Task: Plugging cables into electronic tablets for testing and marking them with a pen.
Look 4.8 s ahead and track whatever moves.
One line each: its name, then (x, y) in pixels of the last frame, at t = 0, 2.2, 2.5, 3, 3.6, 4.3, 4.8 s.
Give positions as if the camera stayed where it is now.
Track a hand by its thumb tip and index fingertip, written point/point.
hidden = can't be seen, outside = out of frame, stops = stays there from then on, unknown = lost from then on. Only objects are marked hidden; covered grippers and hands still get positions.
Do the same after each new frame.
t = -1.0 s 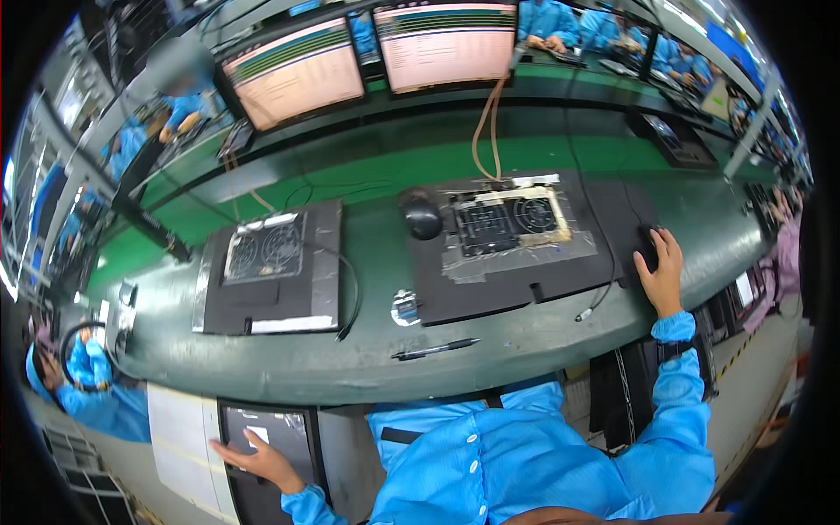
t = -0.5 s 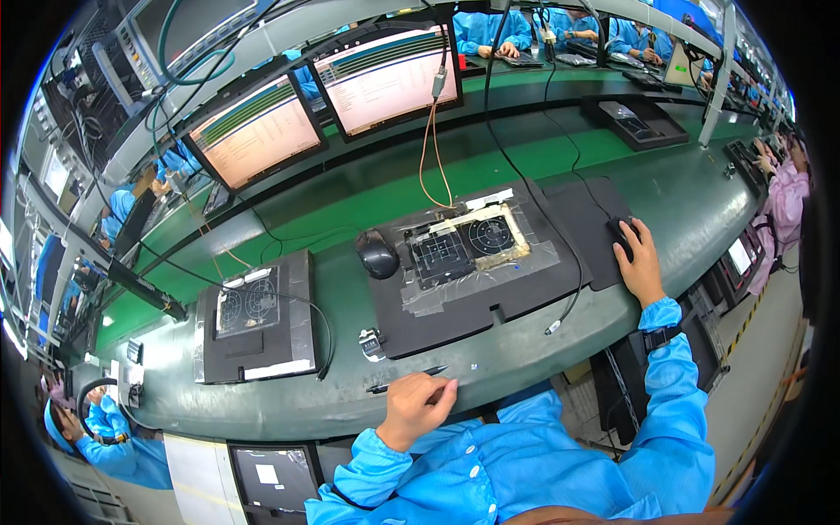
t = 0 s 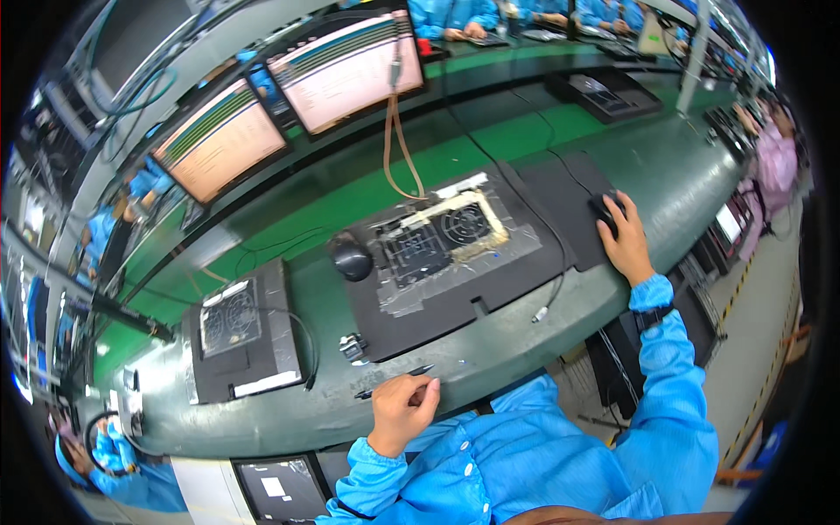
black tablet in protective film: (597, 92) hidden (697, 199) (586, 287) (262, 469) (255, 474) (240, 452)
black foam tray: (605, 93) (653, 172) (657, 181) stops
left hand: (438, 381)/(431, 384) (521, 383)/(507, 372) (527, 380)/(513, 367) (553, 407)/(519, 322) (285, 493)/(268, 471) (273, 497)/(257, 478) (249, 477)/(247, 460)
right hand: (606, 223)/(608, 198) (653, 198)/(665, 188) (672, 159)/(682, 160) (536, 128)/(524, 132) (344, 250)/(344, 216) (340, 265)/(344, 230) (331, 367)/(328, 359)

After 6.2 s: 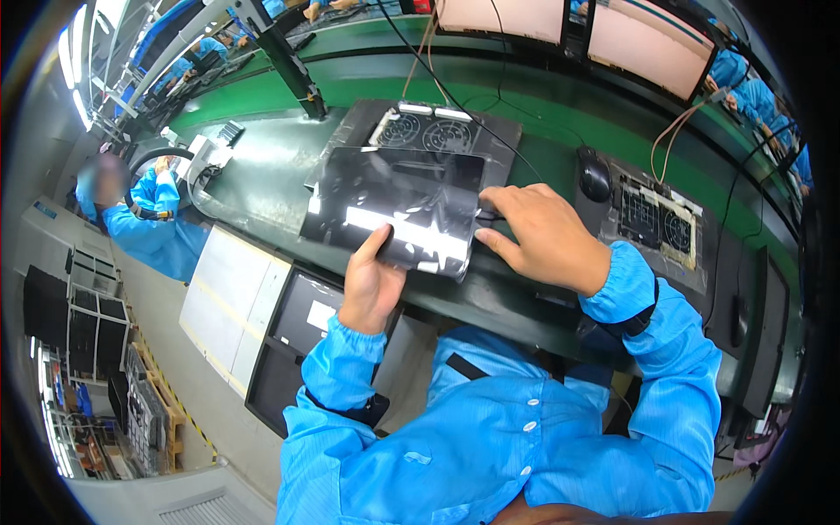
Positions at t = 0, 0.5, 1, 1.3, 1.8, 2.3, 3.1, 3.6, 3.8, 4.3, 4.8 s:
black tablet in protective film: (394, 210) (432, 145) (431, 149) stops
black pen: (559, 303) (559, 303) (559, 303) (559, 303) (562, 298) (435, 345) (368, 317) (576, 348) (626, 344) (607, 303) (607, 303)
black USB cable: (496, 214) hidden hidden hidden (514, 165) stops
left hand: (383, 223)/(396, 210) (420, 152)/(443, 155) (411, 194)/(365, 148) (409, 189)/(365, 146) (353, 255)/(325, 229) (365, 368)/(334, 352) (368, 366)/(339, 350) (379, 367)/(367, 352) (460, 326)/(457, 301) (481, 288)/(477, 257) (496, 291)/(496, 261)
right hand: (482, 241)/(487, 207) (478, 196)/(494, 152) (475, 206)/(481, 162) (467, 195)/(481, 167) (584, 314)/(595, 303) (410, 359)/(407, 351) (349, 328)/(347, 328) (563, 336)/(559, 315) (619, 331)/(634, 313) (596, 325)/(619, 315) (701, 361)/(713, 358)

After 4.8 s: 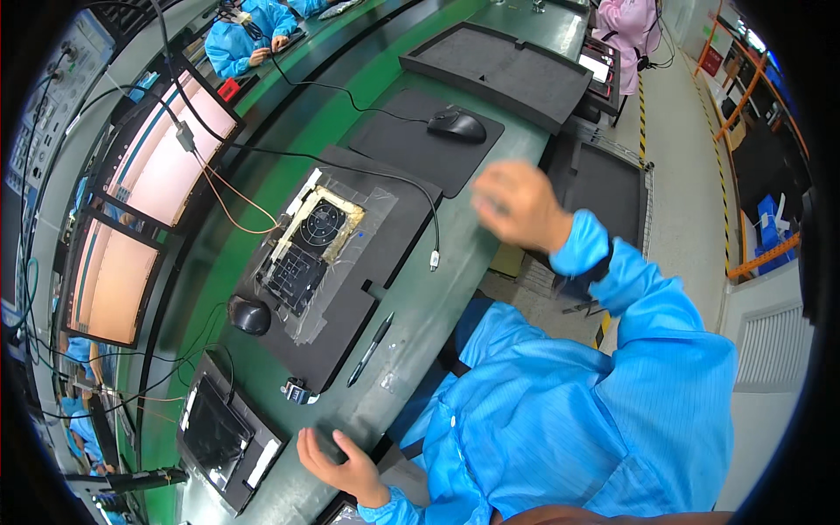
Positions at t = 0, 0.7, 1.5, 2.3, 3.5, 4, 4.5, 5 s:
black foam tray: (496, 72) (605, 133) (602, 187) (597, 197) stops
left hand: (335, 435)/(308, 429) (376, 400)/(347, 388) unknown
right hand: (480, 204)/(480, 188) (660, 216)/(660, 198) (637, 261)/(636, 245) (459, 393)/(455, 385) (395, 388)/(398, 382) (390, 403)/(391, 398) (386, 408)/(388, 400) (380, 415)/(386, 402)

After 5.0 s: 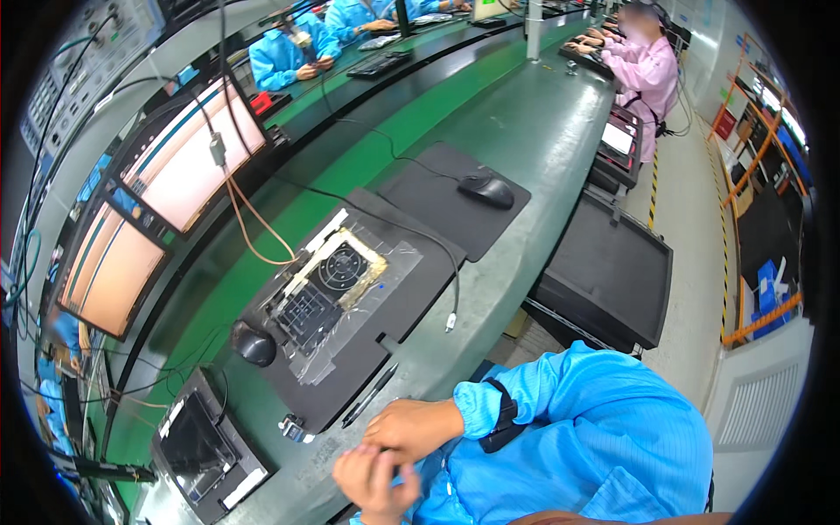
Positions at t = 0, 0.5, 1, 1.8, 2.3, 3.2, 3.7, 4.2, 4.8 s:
left hand: (404, 458)/(388, 464) (519, 425)/(484, 388) (525, 405)/(533, 373) (522, 396)/(525, 380) (528, 406)/(531, 376) (538, 400)/(525, 396) (536, 357)/(523, 349) (535, 362)/(523, 353) (539, 377)/(525, 365)
right hand: (375, 461)/(382, 449) (377, 461)/(387, 450) (374, 468)/(384, 457) (375, 481)/(391, 465) (371, 467)/(383, 452) (384, 451)/(392, 441) (393, 442)/(393, 433) stops

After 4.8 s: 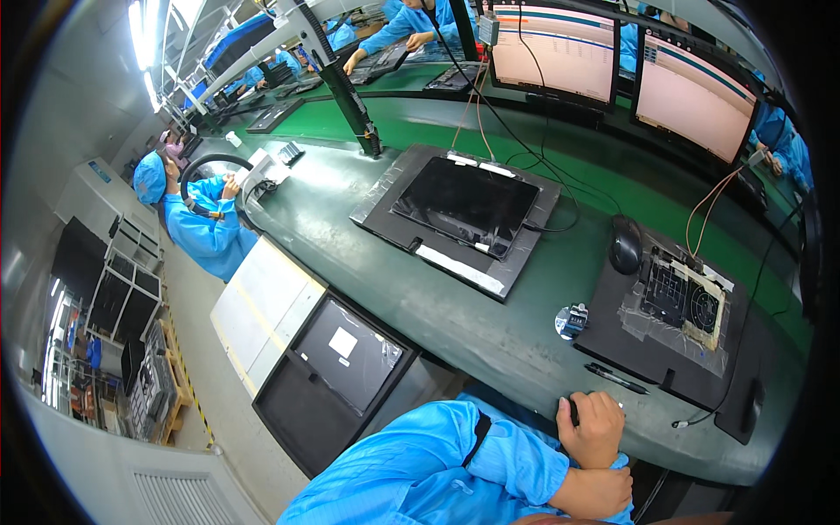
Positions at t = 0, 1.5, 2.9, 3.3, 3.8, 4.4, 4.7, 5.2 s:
black tablet in protective film: (465, 205) (465, 205) (465, 205) (465, 205) (465, 205) (468, 203) (469, 193) (345, 305)
black USB cable: (546, 230) (546, 230) (546, 230) (546, 230) (546, 230) (531, 227) (513, 203) (549, 254)
left hand: (603, 510)/(615, 494) (488, 304)/(498, 332) (485, 301)/(498, 330) (480, 300)/(495, 331) (480, 304)/(492, 331) (469, 261)/(451, 214) (440, 222)/(456, 191) (369, 282)/(369, 258)
right hand: (562, 404)/(574, 402) (576, 399)/(581, 402) (572, 402)/(578, 405) (570, 402)/(575, 406) (562, 409)/(569, 406) (524, 229)/(531, 218) (505, 221)/(516, 209) (610, 395)/(624, 386)

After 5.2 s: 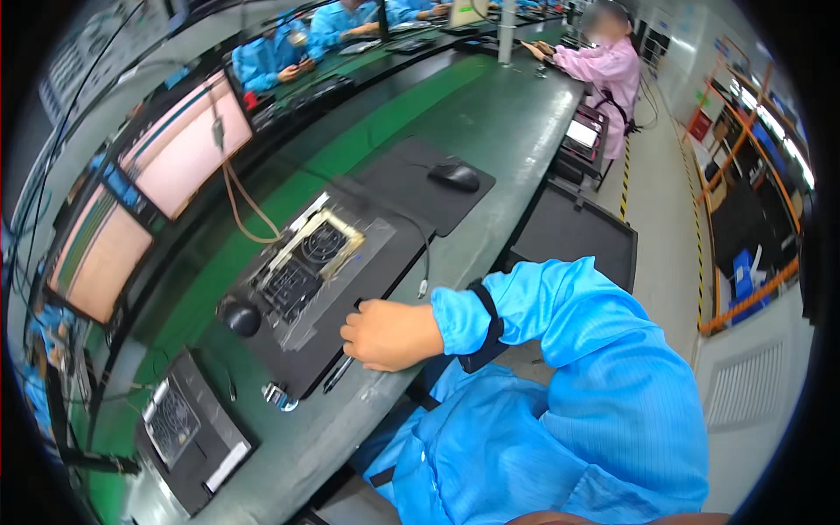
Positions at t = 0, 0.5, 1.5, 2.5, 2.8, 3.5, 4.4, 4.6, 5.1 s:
black pen: (339, 373) (348, 363) outside outside (346, 458) (275, 391) (287, 383) (286, 381) (336, 398)
left hand: outside/(219, 523) outside outside outside outside (292, 506)/(277, 512) (313, 488)/(304, 487) (315, 488)/(304, 485) (316, 478)/(301, 474)
right hand: (370, 364)/(366, 348) (385, 343)/(368, 324) outside outside (359, 411)/(340, 409) (298, 396)/(270, 384) (294, 391)/(260, 367) (296, 383)/(263, 364) (361, 373)/(344, 348)

